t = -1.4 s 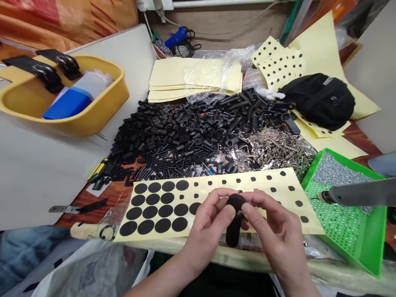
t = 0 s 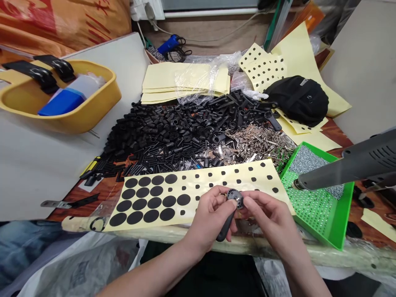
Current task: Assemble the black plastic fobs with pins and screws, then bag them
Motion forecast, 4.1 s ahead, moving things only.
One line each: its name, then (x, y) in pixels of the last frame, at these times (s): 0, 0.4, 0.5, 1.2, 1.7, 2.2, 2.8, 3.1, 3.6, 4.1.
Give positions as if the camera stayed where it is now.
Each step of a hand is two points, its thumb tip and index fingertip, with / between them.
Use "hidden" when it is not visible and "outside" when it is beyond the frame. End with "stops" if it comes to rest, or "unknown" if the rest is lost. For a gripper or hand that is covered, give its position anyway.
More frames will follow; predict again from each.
black plastic fob: (230, 210) (232, 206) (232, 204) (245, 203) (247, 202) (245, 205) (237, 203) stops
grey electric screwdriver: (353, 165) (363, 156) (362, 156) outside outside outside (332, 201) (320, 199) (316, 196) (313, 180)
left hand: (240, 198)/(233, 196) (239, 196)/(231, 190) (240, 196)/(231, 190) (256, 193)/(247, 191) (258, 194)/(249, 191) (254, 196)/(247, 194) (243, 200)/(239, 195) (243, 202)/(239, 198) stops
right hand: (248, 205)/(244, 201) (374, 175)/(325, 148) (353, 176)/(324, 152) (371, 181)/(377, 193) (363, 187)/(367, 198) outside (383, 238)/(311, 201) (339, 231)/(300, 202) (299, 209)/(291, 198) (271, 185)/(273, 183)

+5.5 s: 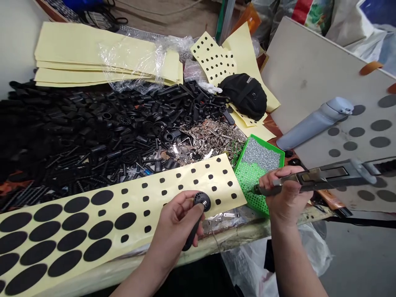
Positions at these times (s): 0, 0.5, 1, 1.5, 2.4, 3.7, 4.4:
black plastic fob: (199, 212) (196, 216) (197, 217) (195, 215) (187, 219) (158, 224) (158, 231)
grey electric screwdriver: (316, 178) (314, 179) (316, 181) (295, 207) (269, 198) (251, 195) (234, 196)
left hand: (207, 202)/(203, 198) (205, 206)/(201, 200) (205, 209)/(202, 203) (202, 215)/(199, 208) (197, 220)/(196, 213) (161, 239)/(162, 205) (166, 249)/(173, 220)

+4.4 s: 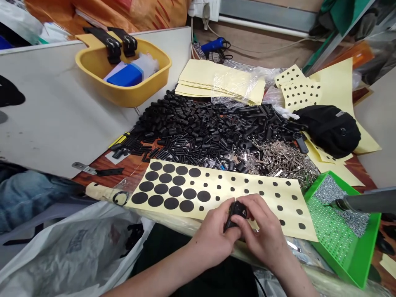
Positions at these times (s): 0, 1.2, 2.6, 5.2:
black plastic fob: (236, 214) (226, 204) (209, 182) hidden
left hand: (239, 231)/(246, 212) (225, 201)/(224, 182) (196, 185)/(207, 179) unknown
right hand: (238, 213)/(235, 203) (235, 198)/(231, 190) (219, 190)/(218, 178) unknown

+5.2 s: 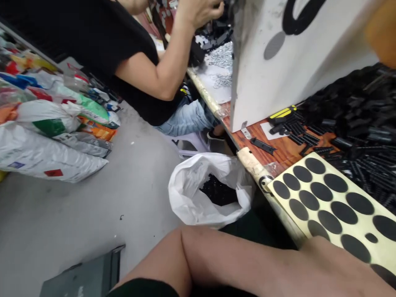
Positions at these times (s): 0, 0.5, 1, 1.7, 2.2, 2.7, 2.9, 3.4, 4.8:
black plastic fob: hidden (368, 281) outside outside (369, 265) outside (395, 282) outside outside
black round sticker: (385, 275) (385, 275) (385, 275) outside outside outside hidden hidden outside

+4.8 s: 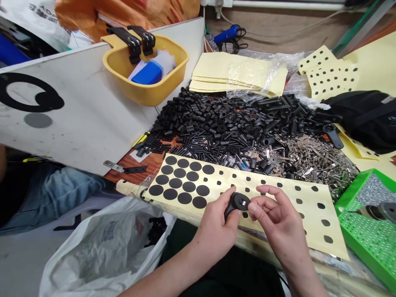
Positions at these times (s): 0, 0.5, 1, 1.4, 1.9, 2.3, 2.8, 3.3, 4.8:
left hand: (240, 210)/(238, 187) (239, 212)/(237, 188) (240, 212)/(238, 190) (241, 212)/(239, 192) (239, 212)/(238, 192) (235, 213)/(235, 190) (238, 214)/(236, 190) (237, 214)/(237, 191) (235, 201)/(236, 195)
right hand: (252, 201)/(259, 190) (251, 201)/(258, 189) (249, 202)/(256, 189) (248, 204)/(255, 190) (248, 203)/(255, 189) (246, 202)/(254, 190) (248, 203)/(254, 190) (247, 204)/(255, 190) (242, 203)/(252, 192)

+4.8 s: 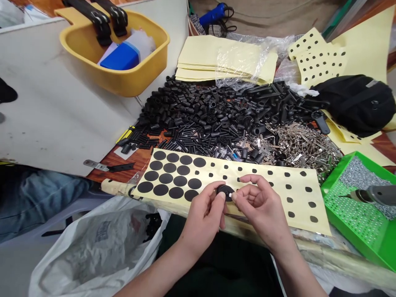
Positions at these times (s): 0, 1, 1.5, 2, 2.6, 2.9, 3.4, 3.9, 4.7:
black plastic fob: (223, 194) (158, 219) hidden hidden hidden hidden hidden hidden hidden
small black pin piece: hidden hidden hidden hidden (257, 144) (254, 140) (279, 132) (292, 159) (286, 165)
left hand: (225, 192)/(227, 185) (152, 226)/(167, 206) unknown

